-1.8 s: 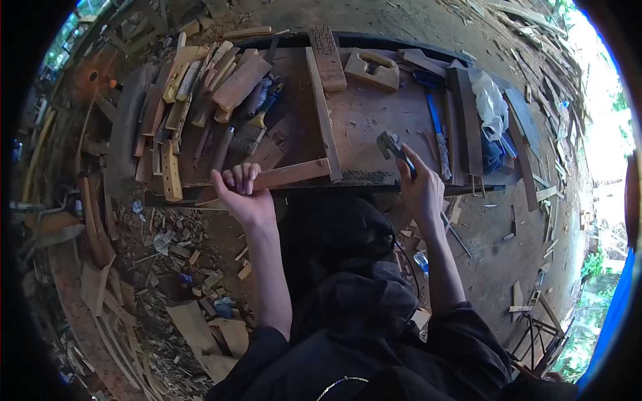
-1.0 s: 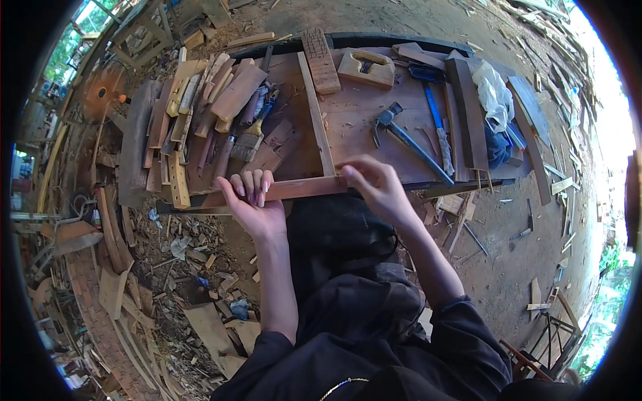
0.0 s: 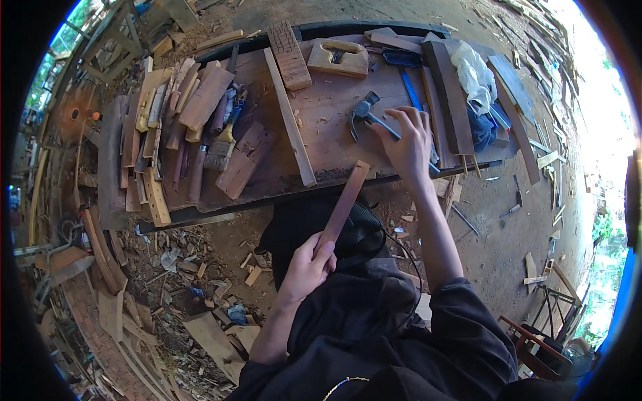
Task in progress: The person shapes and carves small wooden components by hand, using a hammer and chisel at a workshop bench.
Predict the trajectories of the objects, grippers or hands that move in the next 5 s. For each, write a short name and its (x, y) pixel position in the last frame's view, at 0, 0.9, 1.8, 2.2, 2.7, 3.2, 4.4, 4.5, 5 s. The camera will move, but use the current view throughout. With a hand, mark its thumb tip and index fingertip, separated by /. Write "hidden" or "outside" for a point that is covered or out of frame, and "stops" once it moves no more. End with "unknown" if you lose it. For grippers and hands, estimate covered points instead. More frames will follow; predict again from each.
claw hammer: (386, 127) (399, 147) (364, 133) (369, 123) (372, 129) (372, 136) (371, 145) (381, 138) (390, 136)
thin reddish wooden slat: (339, 214) (289, 158) (316, 109) (307, 116) (304, 165) (329, 188) (331, 193) (330, 190) (326, 193)
left hand: (331, 241)/(337, 237) (281, 161)/(272, 160) (313, 94)/(297, 95) (296, 103)/(279, 108) (296, 179)/(289, 175) (328, 216)/(316, 200) (331, 217)/(318, 201) (330, 218)/(317, 201) (322, 209)/(324, 204)
right hand: (379, 124)/(386, 113) (407, 160)/(401, 139) (375, 142)/(371, 123) (375, 135)/(372, 116) (381, 140)/(380, 120) (383, 148)/(381, 125) (378, 159)/(377, 133) (385, 157)/(386, 130) (392, 144)/(395, 128)

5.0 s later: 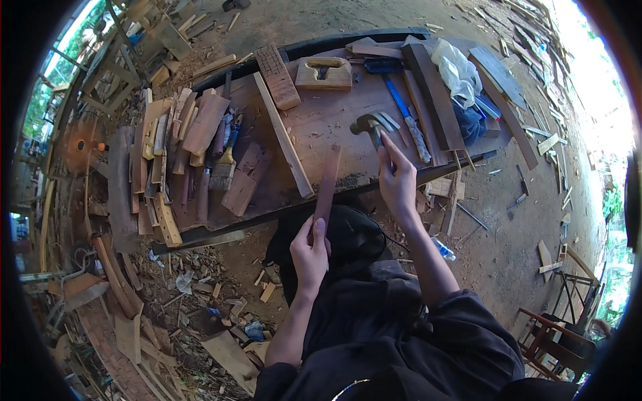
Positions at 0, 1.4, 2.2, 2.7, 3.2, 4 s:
claw hammer: (379, 142) (369, 157) (427, 102) (432, 104) (445, 108) (486, 97)
thin reddish wooden slat: (324, 203) (324, 207) (344, 103) (355, 109) (358, 106) (379, 101)
left hand: (321, 218)/(324, 213) (313, 223)/(318, 224) (375, 118)/(376, 117) (377, 93)/(372, 120) (378, 95)/(373, 116) (394, 98)/(388, 117)
right hand: (381, 150)/(383, 134) (380, 167)/(374, 149) (438, 118)/(433, 90) (442, 129)/(440, 91) (445, 136)/(445, 110) (479, 134)/(481, 106)

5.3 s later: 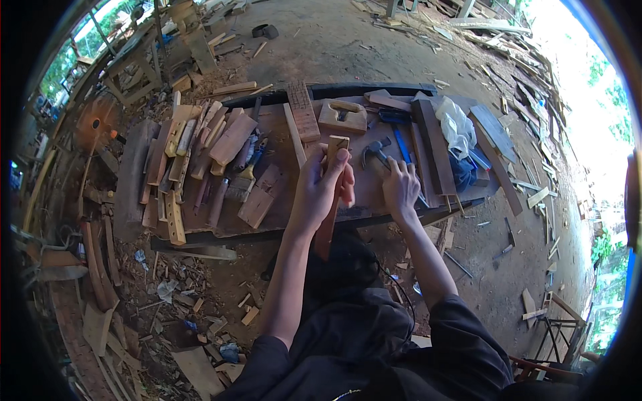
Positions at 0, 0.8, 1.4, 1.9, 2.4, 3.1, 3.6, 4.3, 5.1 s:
thin reddish wooden slat: (330, 195) (339, 207) (330, 215) (320, 222) (256, 247) (154, 174) stops
wooden-handled chisel: (220, 194) (220, 194) (220, 194) (220, 194) (220, 194) (220, 194) (220, 194) (219, 196) (283, 235)
left hand: (337, 146)/(346, 160) (352, 182)/(355, 184) (352, 199)/(350, 205) (343, 210)/(341, 217) (240, 188)/(239, 175) (148, 193)/(146, 194) (206, 197)/(198, 194) (227, 210)/(212, 209) (273, 263)/(281, 264)
right hand: (386, 167)/(390, 157) (370, 179)/(360, 167) (367, 198)/(363, 189) (358, 211)/(356, 203) (359, 213)/(363, 213) (354, 181)/(376, 155) (359, 180)/(373, 160) (359, 179)/(369, 170) (356, 182)/(366, 173)

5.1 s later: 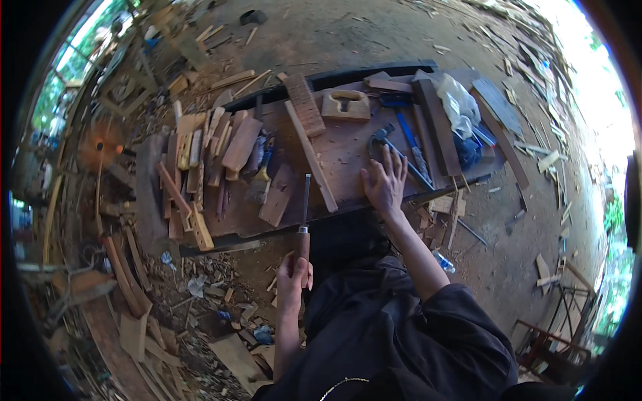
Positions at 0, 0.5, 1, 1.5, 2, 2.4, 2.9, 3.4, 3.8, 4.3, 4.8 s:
wooden-handled chisel: (304, 234) (333, 216) (348, 213) (298, 193) (239, 212) (241, 212) (251, 192) (245, 196) stops
grey wooden panel with two blocks: (499, 103) (499, 103) (499, 103) (499, 103) (499, 103) (504, 101) (520, 82) (406, 137) (357, 173) (327, 172) (336, 165)
long pale wooden strip: (311, 156) (311, 156) (311, 156) (311, 156) (311, 156) (311, 156) (311, 156) (311, 156) (311, 156) (287, 150) (293, 150)
left hand: (298, 257)/(305, 256) (336, 243)/(342, 238) (350, 244)/(343, 237) (307, 216)/(301, 216) (254, 225)/(250, 228) (253, 230)/(240, 233) (267, 205)/(243, 202) (280, 199)/(257, 190) (330, 208)/(299, 187) (321, 199)/(309, 178) (318, 162)/(315, 154)
right hand: (366, 170)/(376, 161) (370, 170)/(368, 171) (344, 229)/(352, 203) (433, 159)/(432, 154) (512, 116)/(518, 121) (506, 114)/(513, 123) (528, 94)/(530, 99) (453, 138)/(457, 127) (392, 164)/(395, 152) (367, 165)/(366, 154) (395, 175)/(405, 163)

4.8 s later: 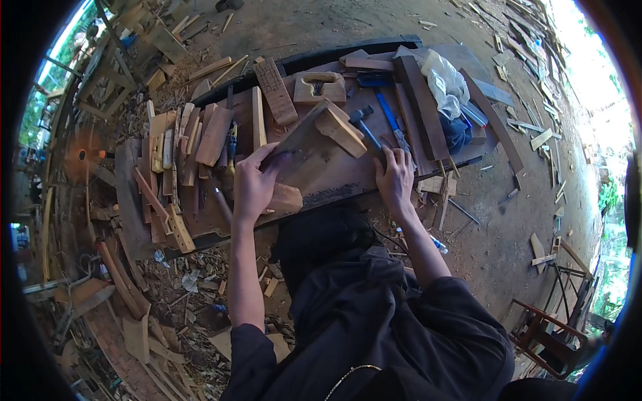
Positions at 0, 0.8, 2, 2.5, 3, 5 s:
grey wooden panel with two blocks: (306, 155) (313, 171) (314, 181) (306, 164) (300, 150) (309, 160)
blue saw blade with wrapped handle: (395, 128) (395, 128) (421, 155) (383, 154) (358, 155) (354, 144)
left hand: (285, 156)/(282, 146) (298, 161)/(300, 154) (337, 203)/(332, 173) (328, 169)/(321, 159) (312, 152)/(306, 138) (325, 158)/(314, 134)
right hand: (375, 160)/(385, 146) (398, 153)/(407, 146) (417, 200)/(423, 192) (390, 204)/(396, 184) (365, 208)/(369, 169) (361, 167)/(360, 143)

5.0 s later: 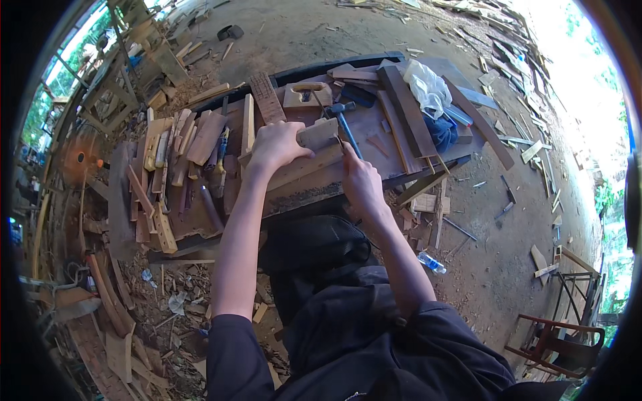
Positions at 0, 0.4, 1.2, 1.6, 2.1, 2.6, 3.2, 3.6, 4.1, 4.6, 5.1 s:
grey wooden panel with two blocks: (296, 155) (297, 161) (298, 162) (294, 162) (296, 161) (301, 180) (304, 193) (300, 188) (304, 181) (312, 184) (309, 185)
blue saw blade with wrapped handle: (340, 141) (344, 147) (345, 148) (422, 186) (492, 195) (365, 157) (355, 190) (357, 191) (361, 179) (362, 170) (358, 170)
left hand: (312, 157)/(302, 135) (315, 162)/(301, 139) (315, 167)/(307, 144) (313, 167)/(300, 141) (313, 165)/(302, 142) (314, 182)/(306, 163) (324, 194)/(317, 176) (324, 185)/(321, 165) (327, 181)/(324, 160) (334, 183)/(330, 164) (334, 186)/(328, 162)
right hand: (348, 166)/(346, 143) (349, 166)/(347, 151) (351, 163)/(351, 150) (416, 295)/(409, 279) (451, 364)/(448, 320) (384, 194)/(382, 175) (370, 226)/(365, 196) (374, 226)/(370, 195) (375, 216)/(370, 184) (370, 201)/(368, 171) (369, 198)/(366, 169)

